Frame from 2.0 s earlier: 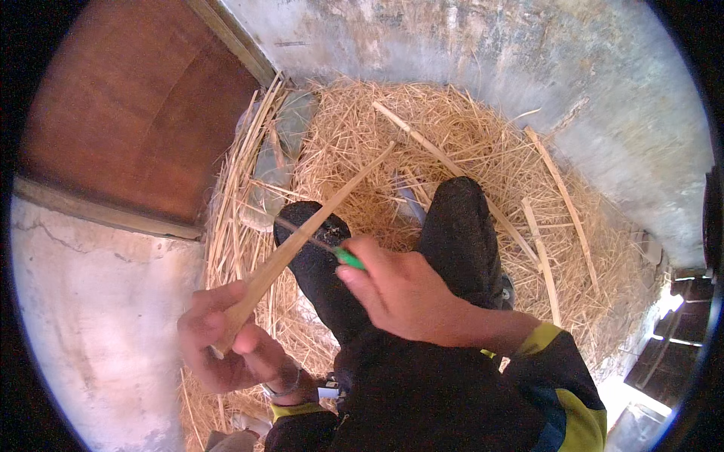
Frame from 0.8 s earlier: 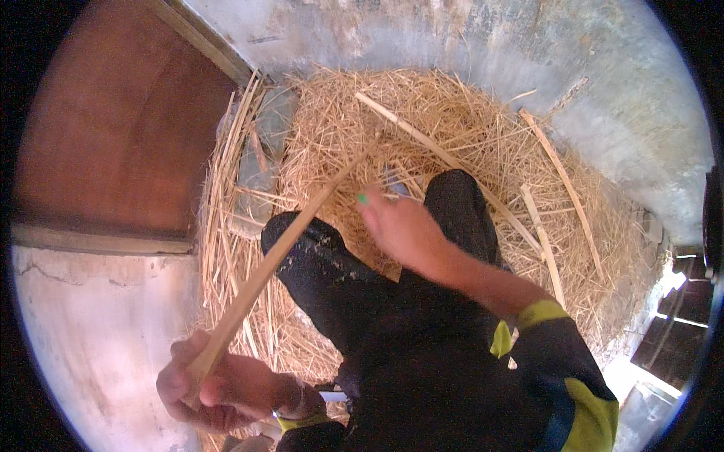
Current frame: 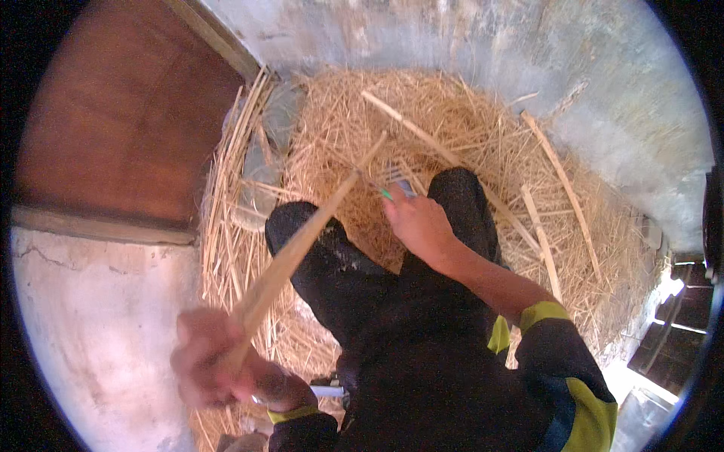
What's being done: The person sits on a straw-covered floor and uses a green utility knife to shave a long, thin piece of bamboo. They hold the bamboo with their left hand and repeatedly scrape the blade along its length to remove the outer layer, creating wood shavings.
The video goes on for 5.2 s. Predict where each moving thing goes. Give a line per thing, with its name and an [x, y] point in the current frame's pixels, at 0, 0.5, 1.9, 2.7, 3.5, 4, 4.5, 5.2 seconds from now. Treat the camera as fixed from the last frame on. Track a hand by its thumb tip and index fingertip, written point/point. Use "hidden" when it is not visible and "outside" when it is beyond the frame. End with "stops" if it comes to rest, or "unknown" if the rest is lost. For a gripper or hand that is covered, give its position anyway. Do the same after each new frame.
long thin bamboo strip: [299, 244] [303, 231] [315, 224] [311, 227] [297, 210] [295, 216] [286, 212] [281, 213]
green-handled utility knife: [381, 192] [344, 248] [313, 269] [322, 262] [404, 184] [304, 246] [304, 229] [346, 180]
left hand: [270, 417]/[218, 366] [258, 394]/[217, 356] [282, 401]/[228, 373] [287, 408]/[240, 367] [203, 369]/[180, 335] [180, 358]/[152, 334] [160, 345]/[140, 330] [160, 340]/[137, 327]
right hand: [387, 207]/[399, 201] [350, 263]/[363, 252] [331, 285]/[347, 271] [337, 271]/[350, 256] [402, 198]/[408, 191] [314, 260]/[329, 248] [317, 238]/[329, 230] [343, 190]/[354, 185]

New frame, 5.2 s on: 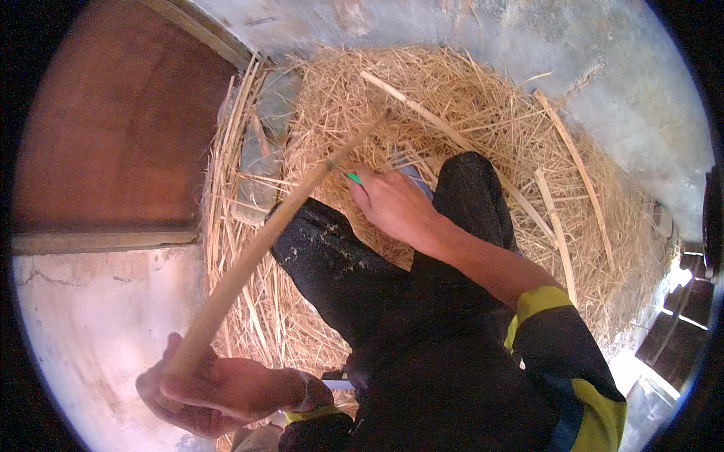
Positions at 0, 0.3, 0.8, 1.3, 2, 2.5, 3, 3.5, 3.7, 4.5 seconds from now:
long thin bamboo strip: [273, 228] [267, 231] [247, 255] [246, 259] [263, 252] [268, 247] [267, 236] [265, 251] stops
green-handled utility knife: [348, 175] [322, 196] [352, 179] [319, 186] [307, 218] [307, 221] [333, 191] [310, 260] [335, 209] [305, 220]
left hand: [159, 388]/[136, 371] [159, 380]/[136, 364] [157, 373]/[146, 351] [160, 386]/[135, 363] [163, 383]/[140, 363] [172, 389]/[147, 367] [160, 382]/[141, 364] [170, 392]/[148, 373] [170, 381]/[155, 365] [172, 386]/[149, 370]
right hand: [345, 188]/[358, 180] [328, 210]/[337, 195] [348, 197]/[359, 188] [347, 187]/[350, 181] [317, 236]/[327, 220] [320, 238]/[328, 219] [336, 194]/[344, 184] [317, 282]/[332, 265] [327, 216]/[342, 207] [325, 233]/[334, 219]

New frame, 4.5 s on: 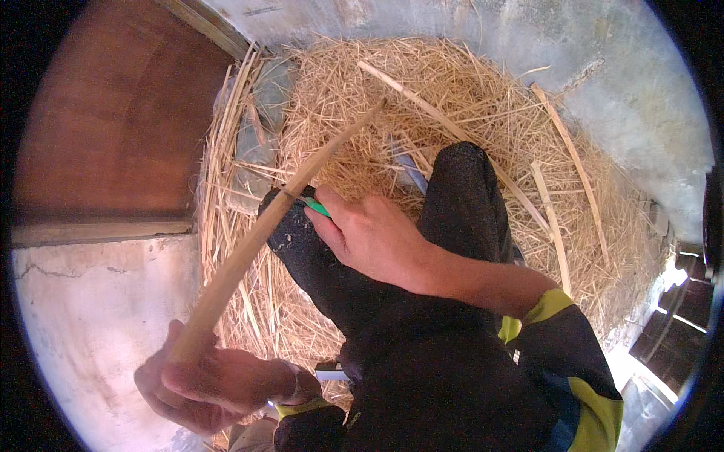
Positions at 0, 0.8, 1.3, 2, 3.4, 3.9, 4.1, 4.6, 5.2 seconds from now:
long thin bamboo strip: [264, 227] [276, 228] [251, 246] [276, 239] [234, 271] [259, 252] [261, 248] [286, 245] [296, 235]
green-handled utility knife: [305, 201] [315, 187] [329, 186] [340, 198] [406, 170] [350, 180] [341, 202] [364, 205] [334, 216]
left hand: [161, 364]/[138, 348] [186, 414]/[167, 354] [163, 390]/[147, 350] [176, 388]/[159, 368] [145, 383]/[133, 360] [161, 369]/[164, 349] [159, 374]/[164, 344] [224, 407]/[182, 369] [208, 406]/[169, 360]
right hand: [325, 214]/[335, 201] [325, 204]/[334, 179] [342, 202]/[352, 189] [340, 216]/[356, 212] [392, 176]/[396, 171] [348, 201]/[361, 197] [344, 212]/[358, 208] [357, 220]/[375, 212] [354, 212]/[365, 199]

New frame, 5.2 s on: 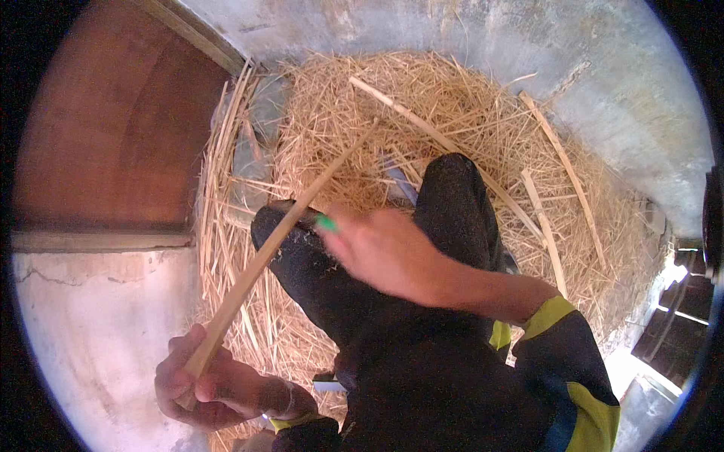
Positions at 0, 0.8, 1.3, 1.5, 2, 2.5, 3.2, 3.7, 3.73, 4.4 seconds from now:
long thin bamboo strip: [277, 237] [266, 221] [262, 221] [271, 228] [274, 228] [270, 234] [232, 257] [248, 247] [246, 247] [242, 254]
green-handled utility knife: [319, 221] [357, 173] [357, 173] [308, 219] [366, 178] [339, 206] [287, 266] [298, 250] [299, 246] [323, 215]
left hand: [195, 391]/[163, 353] [160, 379]/[158, 331] [161, 378]/[158, 338] [180, 388]/[159, 347] [196, 400]/[164, 356] [187, 389]/[155, 361] [172, 361]/[170, 349] [206, 368]/[181, 346] [204, 365]/[180, 345] [195, 370]/[178, 347]
right hand: [338, 217]/[349, 204] [346, 195]/[355, 190] [359, 193]/[370, 190] [321, 229]/[334, 219] [356, 197]/[366, 194] [352, 205]/[360, 200] [306, 270]/[319, 254] [308, 264]/[322, 249] [310, 261]/[324, 246] [331, 218]/[340, 209]

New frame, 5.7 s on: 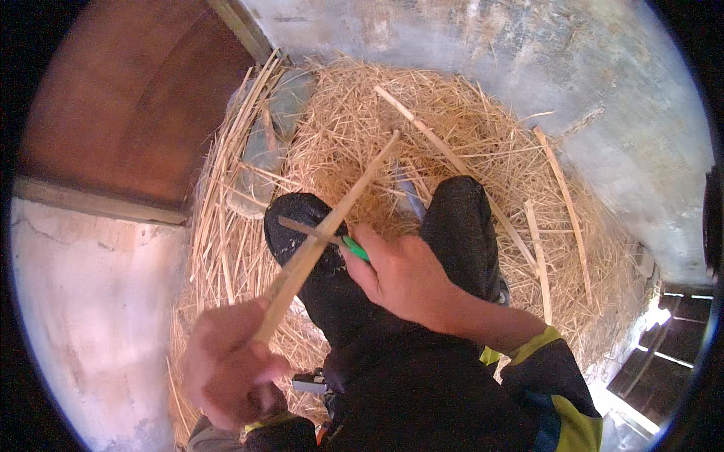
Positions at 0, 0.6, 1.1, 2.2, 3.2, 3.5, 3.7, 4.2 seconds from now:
long thin bamboo strip: [320, 237] [313, 248] [319, 233] [296, 236] [298, 248] [298, 250] [300, 249] [316, 249]
green-handled utility knife: [344, 242] [341, 267] [385, 198] [364, 203] [333, 284] [357, 241] [374, 210] [334, 283]
left hand: [304, 362]/[258, 347] [283, 357]/[249, 352] [287, 352]/[259, 354] [211, 323]/[195, 310] [267, 361]/[224, 331] [258, 353]/[212, 326] [266, 351]/[198, 365] [280, 385]/[242, 361]
right hand: [348, 257]/[361, 245] [348, 272]/[364, 264] [374, 222]/[384, 219] [355, 220]/[367, 218] [337, 289]/[350, 268] [358, 249]/[371, 239] [362, 241]/[375, 235] [350, 278]/[364, 268]

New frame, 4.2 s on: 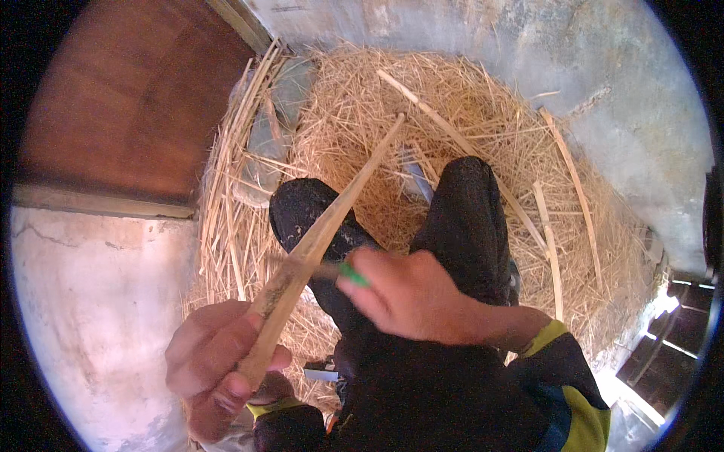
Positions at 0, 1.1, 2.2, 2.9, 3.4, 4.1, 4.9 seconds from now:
long thin bamboo strip: [320, 235] [314, 223] [313, 218] [305, 231] [293, 226] [307, 235] [322, 231]
green-handled utility knife: [342, 271] [367, 212] [401, 180] [361, 213] [366, 199] [362, 234] [350, 236]
left hand: [286, 378]/[246, 353] [267, 366]/[203, 353] [258, 344]/[194, 355] [238, 327]/[189, 352] [231, 318]/[176, 336] [287, 359]/[212, 344] [276, 346]/[197, 353]
right hand: [358, 266]/[372, 256] [373, 216]/[380, 208] [387, 199]/[398, 198] [356, 229]/[370, 223] [364, 213]/[377, 208] [356, 284]/[372, 267] [356, 235]/[370, 227]

